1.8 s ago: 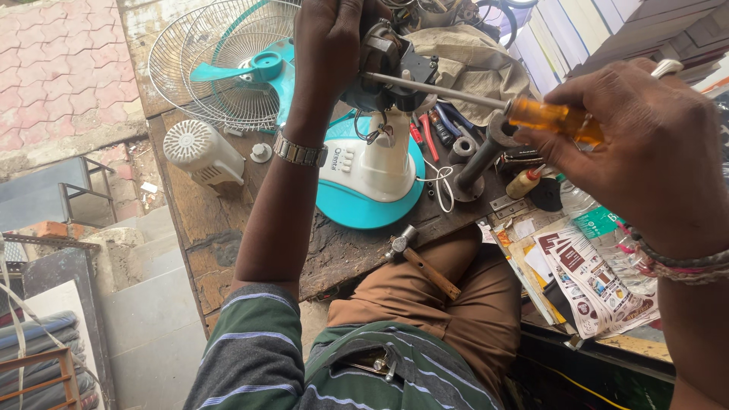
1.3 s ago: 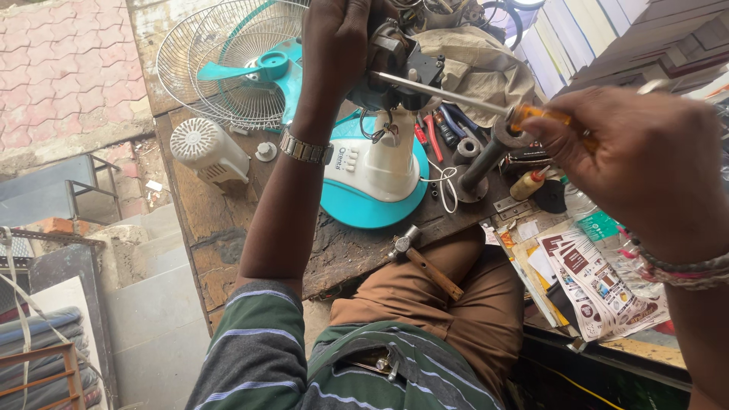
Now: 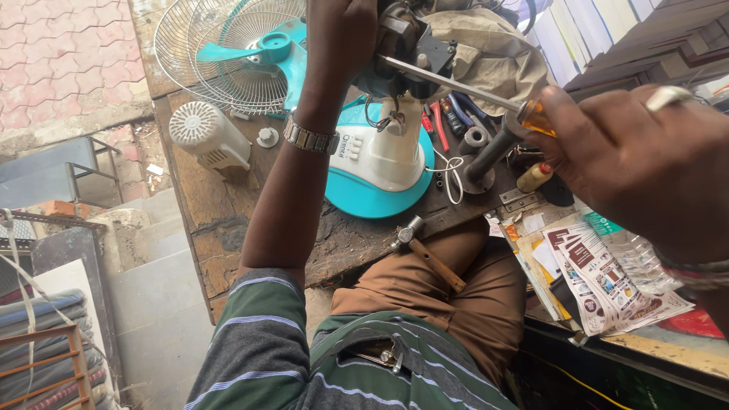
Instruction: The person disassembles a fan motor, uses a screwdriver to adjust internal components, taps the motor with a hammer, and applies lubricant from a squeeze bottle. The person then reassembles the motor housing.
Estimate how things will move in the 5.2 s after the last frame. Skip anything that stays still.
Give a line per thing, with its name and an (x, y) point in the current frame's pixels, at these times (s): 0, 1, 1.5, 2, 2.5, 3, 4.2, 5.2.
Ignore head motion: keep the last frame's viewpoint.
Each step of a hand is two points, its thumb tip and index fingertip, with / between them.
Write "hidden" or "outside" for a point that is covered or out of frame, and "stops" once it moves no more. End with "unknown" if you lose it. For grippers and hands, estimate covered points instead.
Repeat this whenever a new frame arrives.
orange-handled screwdriver: (510, 106) (491, 112) (493, 106) (565, 167) (475, 203) (453, 176) (437, 176) (437, 176)
ball-peen hammer with wooden handle: (425, 254) (425, 254) (425, 254) (425, 254) (425, 254) (425, 254) (432, 206) (400, 228)
metal fan motor with shaft: (398, 51) (401, 49) (401, 46) (391, 39) (388, 32) (383, 33) (392, 33) (387, 29)
left hand: outside/(365, 6) outside outside outside (307, 64)/(304, 65) (286, 54)/(298, 90) (305, 62)/(315, 70) (293, 47)/(301, 85)
right hand: (544, 153)/(557, 98) (528, 170)/(528, 107) (520, 166)/(529, 110) (562, 218)/(585, 189) (476, 228)/(484, 217) (451, 200)/(464, 179) (435, 230)/(431, 197) (400, 246)/(401, 221)

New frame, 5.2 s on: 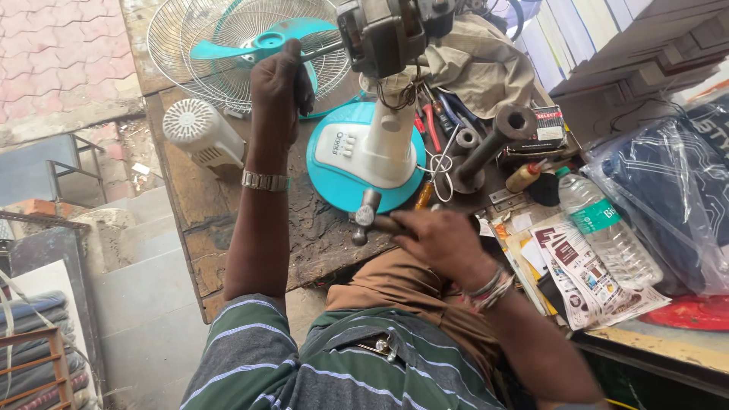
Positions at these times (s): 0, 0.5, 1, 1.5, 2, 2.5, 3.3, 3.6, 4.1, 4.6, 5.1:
ball-peen hammer with wooden handle: (395, 227) (398, 257) (404, 244) (519, 86) (475, 86) (526, 29) hidden hidden (527, 66) (462, 188) (464, 234)
left hand: (293, 47)/(301, 85) (297, 56)/(312, 88) (295, 51)/(307, 87) (306, 62)/(310, 67) (290, 44)/(299, 86) (294, 47)/(308, 79) (288, 39)/(295, 78) (297, 49)/(298, 59) (300, 45)/(304, 78) (296, 53)/(304, 88) (290, 51)/(302, 87)
right hand: (395, 243)/(396, 219) (392, 267)/(398, 250) (400, 266)/(402, 236) (491, 126)/(536, 71) (459, 119)/(482, 68) (499, 46)/(525, 35) (509, 55)/(520, 41) (499, 47)/(507, 31) (524, 93)/(539, 60) (465, 208)/(473, 181) (461, 248)/(469, 231)

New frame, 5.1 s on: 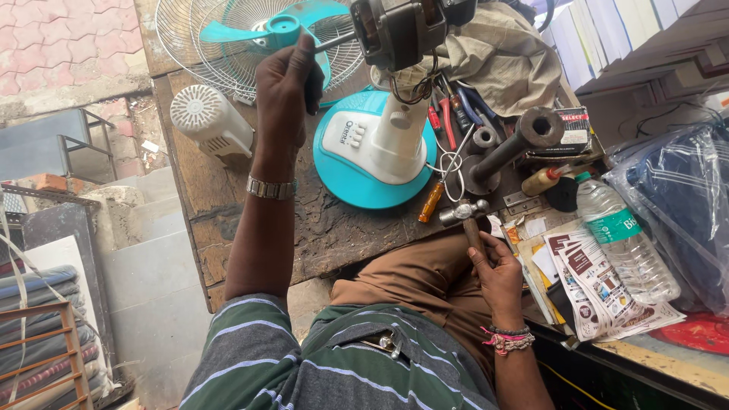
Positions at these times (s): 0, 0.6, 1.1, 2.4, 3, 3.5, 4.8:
ball-peen hammer with wooden handle: (473, 236) (460, 239) (456, 237) (463, 202) (458, 152) (452, 246) (453, 244)
metal fan motor with shaft: (399, 27) (395, 29) (394, 26) (377, 29) (367, 31) (390, 39) (405, 31)
left hand: (301, 40)/(312, 78) (303, 48)/(306, 62) (298, 41)/(303, 66) (406, 8)/(392, 5) (399, 23)/(393, 13) (417, 72)/(401, 4) (299, 25)/(300, 74)
right hand: (469, 251)/(478, 233) (459, 248)/(465, 236) (455, 247)/(461, 235) (439, 197)/(445, 189) (435, 159)/(444, 143) (440, 240)/(440, 242) (444, 238)/(443, 246)

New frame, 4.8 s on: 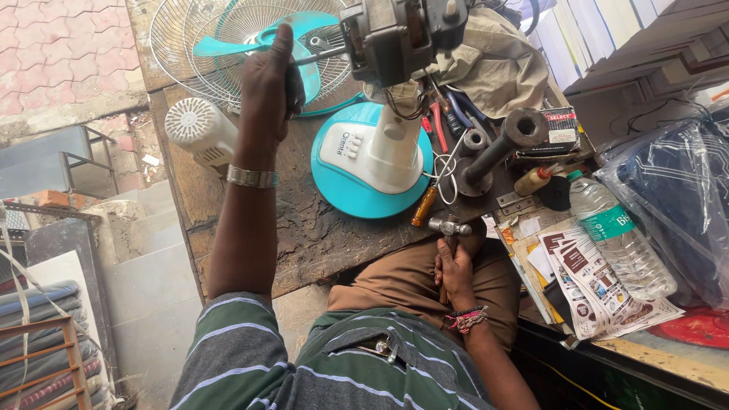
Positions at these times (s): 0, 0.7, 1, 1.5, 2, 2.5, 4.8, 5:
ball-peen hammer with wooden handle: (449, 247) (448, 247) (446, 248) (446, 248) (497, 180) hidden (520, 214) (520, 214)
metal fan motor with shaft: (390, 40) (389, 44) (390, 43) (391, 44) (389, 39) (381, 41) (405, 50) (405, 49)
left hand: (285, 38)/(288, 85) (292, 46)/(299, 86) (285, 38)/(295, 61) (297, 46)/(302, 54) (292, 40)/(300, 47) (294, 36)/(303, 55) (397, 18)/(388, 27) (399, 22)/(394, 29)
right hand: (440, 242)/(439, 250) (437, 242)/(437, 248) (436, 243)/(435, 247) (436, 243)/(436, 248) (479, 192)/(484, 174) (399, 30)/(404, 5) (515, 189)/(549, 182) (520, 185)/(550, 180)

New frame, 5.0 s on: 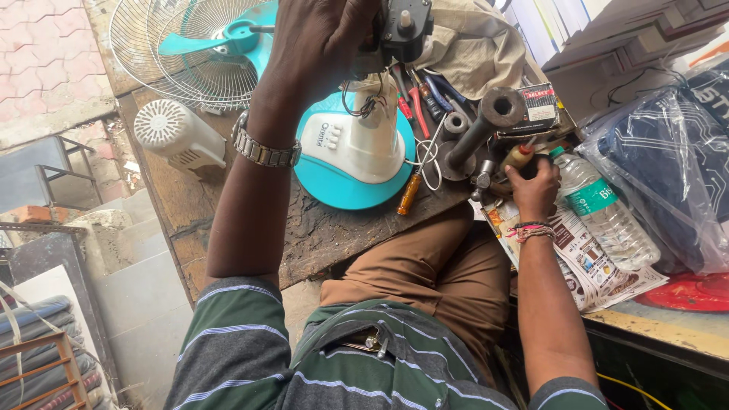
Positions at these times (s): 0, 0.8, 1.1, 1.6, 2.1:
oil squeeze bottle with red cap: (519, 157) (567, 22) (511, 31) (517, 34) (517, 34)
left hand: (365, 3)/(363, 11) (374, 85)/outside (375, 85)/(373, 1) (376, 85)/outside (379, 82)/(372, 1)
right hand: (506, 165)/(536, 157) (560, 62)/(634, 1) (504, 65)/(564, 11) stops

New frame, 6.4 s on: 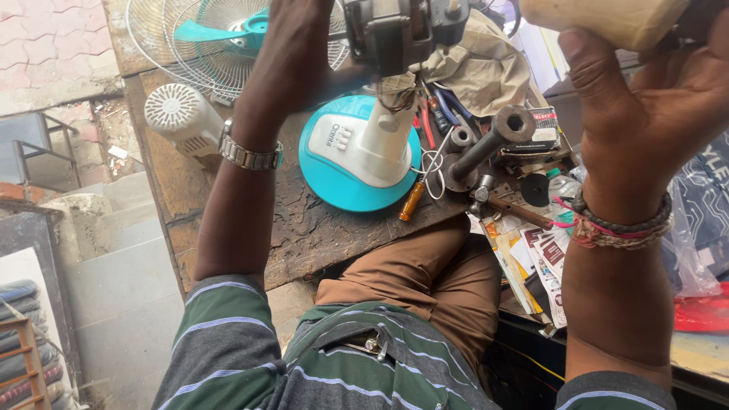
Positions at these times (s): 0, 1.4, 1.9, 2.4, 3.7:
oil squeeze bottle with red cap: (598, 16) (412, 56) (463, 46) (537, 191) (428, 63)
metal fan motor with shaft: (392, 28) (372, 29) (377, 33) (395, 37) (380, 19)
left hand: (369, 77)/outside (385, 66)/outside (389, 67)/outside (379, 83)/outside (390, 60)/outside
right hand: (576, 58)/outside (402, 74)/(432, 33) (456, 76)/(519, 29) (552, 207)/(547, 184) (414, 83)/(454, 47)

